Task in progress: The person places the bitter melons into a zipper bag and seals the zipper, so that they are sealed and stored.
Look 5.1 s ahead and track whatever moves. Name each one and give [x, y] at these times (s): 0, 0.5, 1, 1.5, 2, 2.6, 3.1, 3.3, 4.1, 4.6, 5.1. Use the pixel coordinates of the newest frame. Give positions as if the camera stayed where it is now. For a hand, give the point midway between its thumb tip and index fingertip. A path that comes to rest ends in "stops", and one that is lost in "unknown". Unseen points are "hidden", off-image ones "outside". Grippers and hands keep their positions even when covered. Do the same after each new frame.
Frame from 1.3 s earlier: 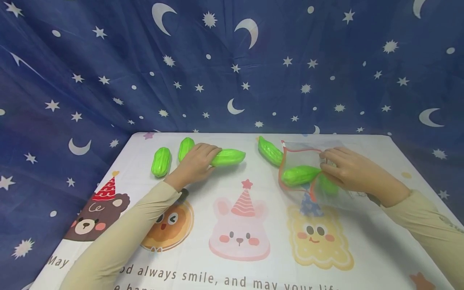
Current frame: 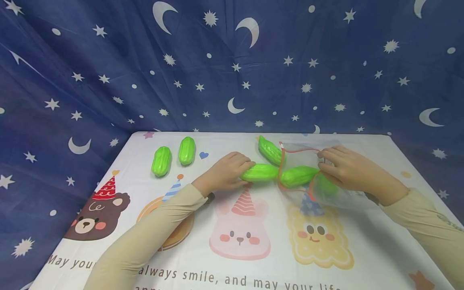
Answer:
green bitter melon: [259, 172] [259, 176] [260, 177] [265, 177] [276, 176] [284, 174] [287, 179] [288, 179] [294, 175] [301, 175] [301, 175]
green bitter melon: [298, 176] [298, 176] [298, 176] [300, 176] [304, 175] [306, 172] [310, 172] [310, 172] [315, 171] [320, 170] [322, 170]
left hand: [251, 174] [252, 175] [253, 176] [258, 176] [271, 174] [282, 175] [281, 178] [280, 177] [285, 178] [272, 164] [278, 159]
right hand: [320, 169] [319, 169] [319, 169] [319, 169] [316, 169] [312, 169] [315, 169] [316, 169] [319, 167] [326, 166] [330, 164]

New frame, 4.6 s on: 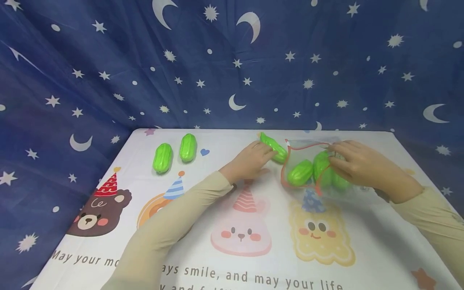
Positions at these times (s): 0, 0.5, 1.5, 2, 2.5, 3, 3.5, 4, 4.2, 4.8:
green bitter melon: [273, 148] [275, 150] [272, 144] [273, 146] [273, 147] [271, 147] [271, 149] [271, 148] [270, 148] [259, 148]
left hand: [273, 161] [279, 156] [270, 158] [264, 149] [264, 141] [260, 142] [260, 144] [260, 145] [259, 145] [246, 148]

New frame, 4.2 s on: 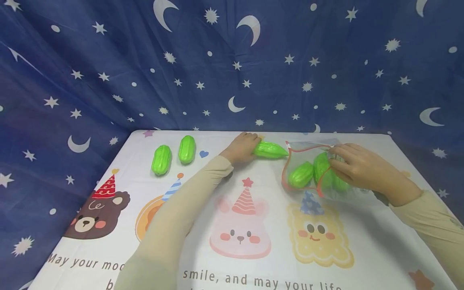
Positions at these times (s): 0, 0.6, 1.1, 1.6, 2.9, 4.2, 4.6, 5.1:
clear zipper bag with red zip: [324, 169] [322, 170] [319, 169] [318, 169] stops
green bitter melon: [270, 150] [258, 150] [252, 158] [255, 173] [270, 177] [289, 183] [298, 182] [298, 178]
green bitter melon: [322, 168] [322, 168] [315, 170] [315, 169] [314, 166] [314, 162] [314, 159] [316, 158]
left hand: [258, 147] [246, 150] [239, 159] [242, 173] [257, 177] [279, 175] [286, 173] [285, 167]
right hand: [329, 165] [327, 164] [326, 160] [324, 162] [320, 167] stops

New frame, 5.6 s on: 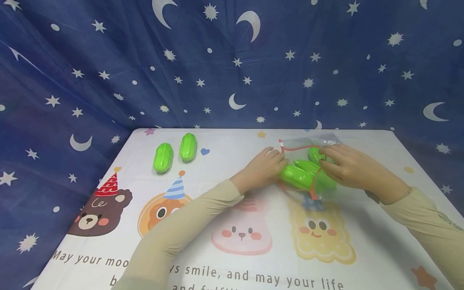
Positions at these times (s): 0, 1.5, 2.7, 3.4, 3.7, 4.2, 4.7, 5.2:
green bitter melon: [188, 147] [188, 147] [188, 146] [192, 146] [194, 146] [198, 145] stops
left hand: [283, 166] [211, 149] [186, 148] [187, 149] [190, 148] [195, 146] [194, 150] [191, 152]

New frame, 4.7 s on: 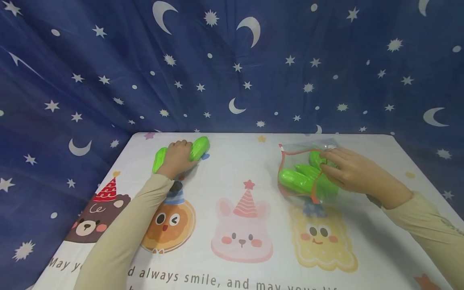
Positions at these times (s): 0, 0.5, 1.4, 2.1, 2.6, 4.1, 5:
clear zipper bag with red zip: [315, 172] [313, 173] [306, 175] stops
green bitter melon: [198, 149] [198, 149] [214, 155] [238, 178] [250, 191] [278, 187] [292, 185]
green bitter melon: [317, 160] [317, 160] [307, 165] [306, 165] [306, 165] hidden hidden
left hand: [194, 154] [191, 156] [205, 157] [226, 176] [237, 189] [264, 181] [281, 177]
right hand: [322, 169] [321, 169] [318, 171] [317, 170] [317, 172] [312, 174] [312, 173]

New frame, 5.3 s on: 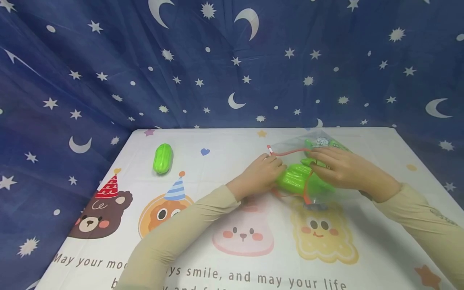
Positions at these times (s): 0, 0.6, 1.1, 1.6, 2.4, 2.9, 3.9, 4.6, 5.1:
left hand: [280, 172] [262, 172] [235, 164] [200, 155] [166, 152] [160, 155] [163, 158] stops

